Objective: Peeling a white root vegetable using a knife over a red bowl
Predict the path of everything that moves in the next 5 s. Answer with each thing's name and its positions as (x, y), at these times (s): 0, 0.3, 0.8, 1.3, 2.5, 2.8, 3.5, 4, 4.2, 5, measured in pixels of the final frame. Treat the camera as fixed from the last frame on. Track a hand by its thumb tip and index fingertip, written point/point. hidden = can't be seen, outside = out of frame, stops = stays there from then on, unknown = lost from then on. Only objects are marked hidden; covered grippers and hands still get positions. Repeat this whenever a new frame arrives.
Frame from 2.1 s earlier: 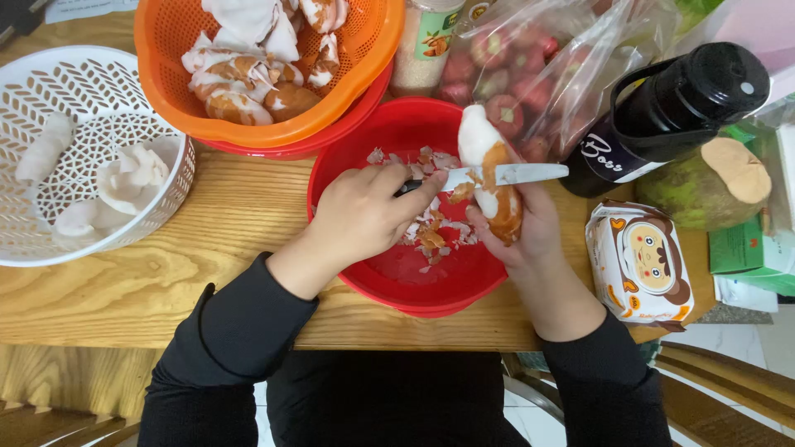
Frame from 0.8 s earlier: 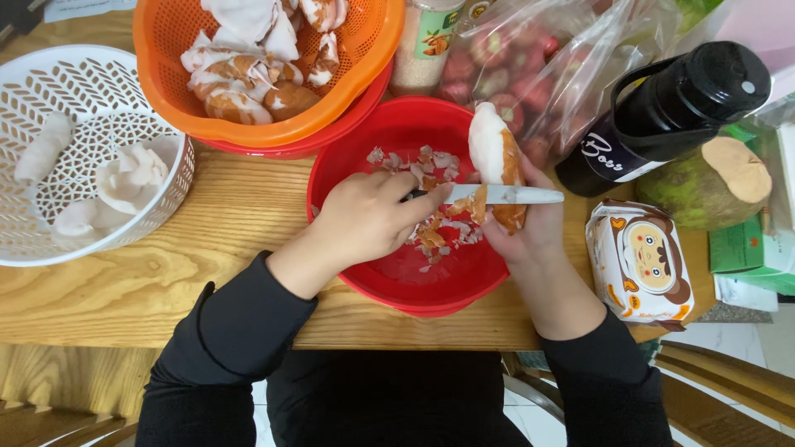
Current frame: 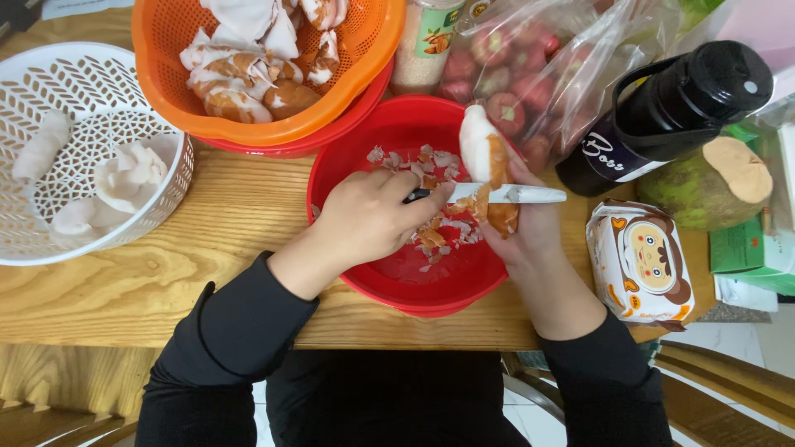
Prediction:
knife with black handle: (477, 192) (472, 187) (471, 183) (470, 179) (465, 165) (462, 161) (459, 158) (460, 163) (460, 163) (478, 195)
white vegetable piece with brown skin: (489, 168) (491, 167) (489, 167) (479, 175) (471, 180) (469, 182) (493, 172) (493, 171) (484, 178) (508, 165)
left hand: (428, 210)/(442, 195) (423, 207)/(441, 190) (418, 203)/(440, 186) (417, 200)/(439, 184) (412, 192)/(431, 173) (408, 190)/(428, 168) (412, 185)/(422, 160) (413, 189)/(423, 164) (415, 188)/(424, 164) (425, 206)/(439, 194)
right hand: (503, 156)/(490, 127) (507, 162)/(496, 127) (506, 165)/(496, 129) (494, 167)/(485, 138) (488, 180)/(480, 141) (485, 181)/(478, 144) (526, 149)/(488, 157) (526, 156)/(496, 154) (513, 156)/(483, 154) (537, 143)/(493, 149)

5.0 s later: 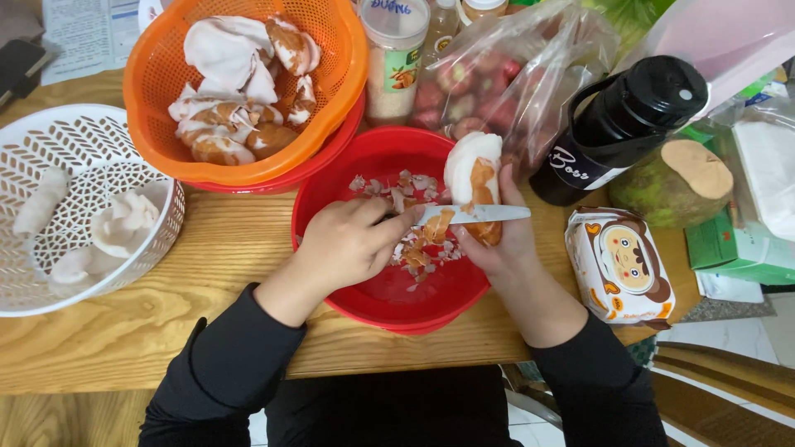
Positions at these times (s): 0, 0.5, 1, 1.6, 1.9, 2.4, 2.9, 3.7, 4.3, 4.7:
knife with black handle: (447, 215) (448, 220) (450, 215) (444, 208) (446, 209) (442, 202) (438, 198) (446, 222) stops
white vegetable piece with brown skin: (476, 185) (460, 194) (461, 193) (469, 192) (460, 198) (467, 196) (466, 197) (482, 187) (480, 188) (471, 191)
left hand: (400, 229)/(412, 217) (396, 232)/(416, 221) (397, 231)/(417, 218) (393, 228)/(412, 210) (390, 227)/(412, 211) (390, 223)/(407, 209) (390, 221)/(401, 205) (394, 235)/(415, 222) stops
right hand: (499, 163)/(461, 171) (476, 165)/(443, 171) (480, 165)/(441, 163) (492, 172)/(457, 162) (479, 178)/(445, 175) (491, 177)/(462, 183) (486, 180)/(456, 189) (508, 168)/(471, 176) (505, 169)/(470, 175) (493, 165)/(459, 167)

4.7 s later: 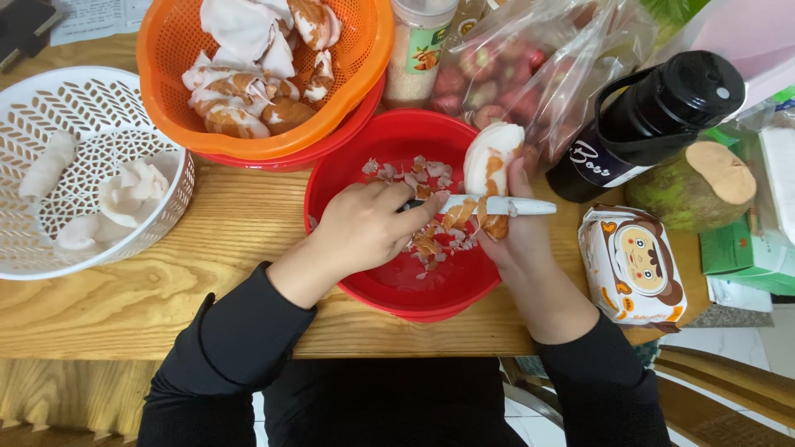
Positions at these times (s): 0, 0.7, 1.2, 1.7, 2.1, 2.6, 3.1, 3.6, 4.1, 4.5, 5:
knife with black handle: (468, 204) (468, 196) (463, 193) (467, 198) (464, 190) (463, 187) (459, 182) (459, 179) (457, 181) (459, 179) (446, 152)
white vegetable piece with brown skin: (492, 178) (474, 185) (495, 178) (476, 186) (476, 186) (479, 186) (486, 185) (471, 191) (486, 183) (480, 185) (474, 188)
left hand: (418, 216)/(438, 203) (415, 212)/(434, 197) (409, 209)/(429, 194) (409, 211)/(433, 198) (410, 209)/(430, 193) (410, 207)/(425, 194) (411, 205)/(422, 190) (415, 203)/(423, 186) (416, 201)/(420, 186) (411, 202)/(421, 185) (399, 188)/(408, 169)
right hand: (518, 152)/(481, 152) (499, 160)/(469, 155) (520, 159)/(489, 142) (493, 166)/(462, 153) (492, 169)/(466, 160) (498, 165)/(473, 172) (512, 174)/(499, 159) (498, 189)/(472, 177) (494, 199)/(491, 167) (482, 203)/(484, 169) (473, 202)/(474, 173)

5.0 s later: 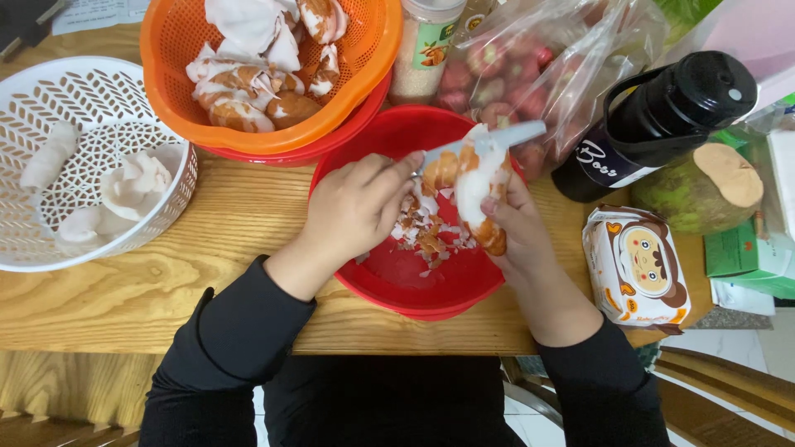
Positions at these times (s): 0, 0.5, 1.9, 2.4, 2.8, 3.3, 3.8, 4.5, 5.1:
knife with black handle: (456, 149) (467, 187) (455, 147) (462, 186) (466, 181) (463, 171) (459, 167) stops
white vegetable piece with brown skin: (482, 186) (500, 168) (477, 177) (481, 171) (480, 172) (478, 175) (482, 176) (481, 175) (464, 186)
left hand: (407, 185)/(416, 165) (418, 204)/(431, 191) (408, 180)/(415, 161) (420, 204)/(432, 189) (415, 201)/(433, 186) (410, 196)/(430, 177) (412, 191)/(425, 175) stops
right hand: (480, 200)/(482, 171) (479, 217)/(497, 175) (452, 218)/(465, 172) (456, 214)/(467, 180) (457, 213)/(466, 183) (460, 213)/(474, 176) (474, 210)/(487, 167) (474, 212)/(485, 170) (460, 224)/(462, 176)

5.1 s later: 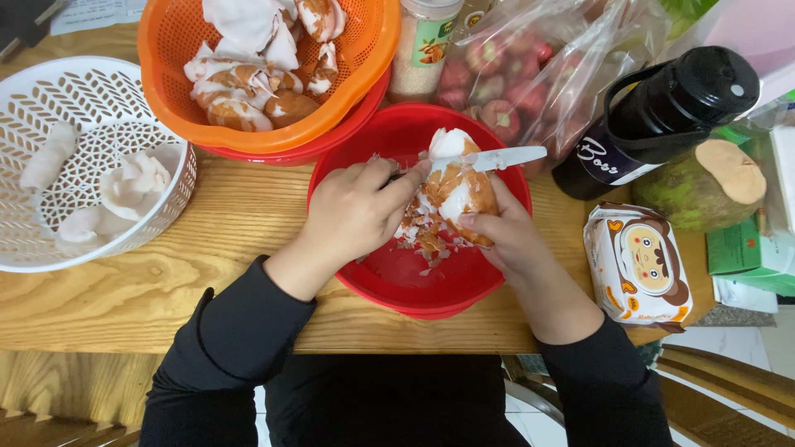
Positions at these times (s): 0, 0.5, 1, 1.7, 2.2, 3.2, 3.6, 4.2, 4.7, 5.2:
knife with black handle: (456, 163) (455, 161) (453, 156) (447, 155) (428, 131) (423, 134) (441, 165) (458, 190) (467, 195) (466, 190)
white vegetable piece with brown skin: (462, 185) (463, 183) (473, 180) (469, 183) (450, 187) (479, 176) (490, 173) (489, 166) (478, 170) (474, 170)
left hand: (406, 189)/(420, 173) (408, 188)/(419, 171) (409, 185)/(418, 166) (404, 184)/(410, 166) (391, 169)/(397, 144) (390, 171)/(410, 159) (402, 189)/(423, 182) (422, 204)/(431, 189) (423, 211)/(431, 199) (421, 210)/(436, 193)
right hand: (459, 223)/(461, 175) (456, 226)/(465, 167) (462, 220)/(484, 158) (455, 223)/(477, 160) (445, 241)/(457, 168) (473, 227)/(485, 161) (489, 215)/(506, 146) (476, 208)/(492, 163) (459, 226)/(475, 176) (457, 216)/(470, 169)

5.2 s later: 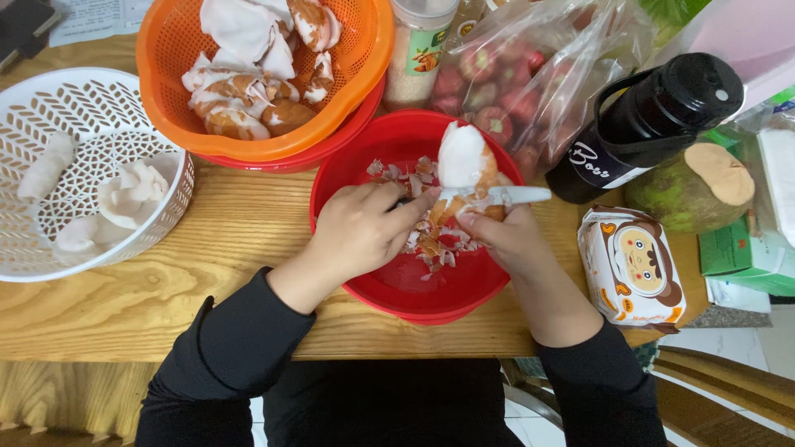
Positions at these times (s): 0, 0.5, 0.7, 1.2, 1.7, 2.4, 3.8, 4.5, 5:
knife with black handle: (461, 195) (458, 190) (458, 193) (461, 191) (459, 187) (458, 188) (454, 176) (451, 170) (447, 164)
left hand: (416, 215)/(431, 198) (416, 211)/(427, 195) (417, 211)/(428, 197) (415, 212)/(431, 197) (411, 210)/(429, 193) (412, 210)/(425, 196) (404, 202)/(420, 183) (408, 199)/(417, 179) (405, 195)/(411, 179)
right hand: (453, 220)/(464, 174) (461, 213)/(473, 178) (454, 218)/(465, 184) (451, 228)/(456, 193) (442, 221)/(447, 197) (456, 220)/(470, 182) (458, 222)/(472, 186) (456, 221)/(471, 176) (452, 226)/(458, 177)

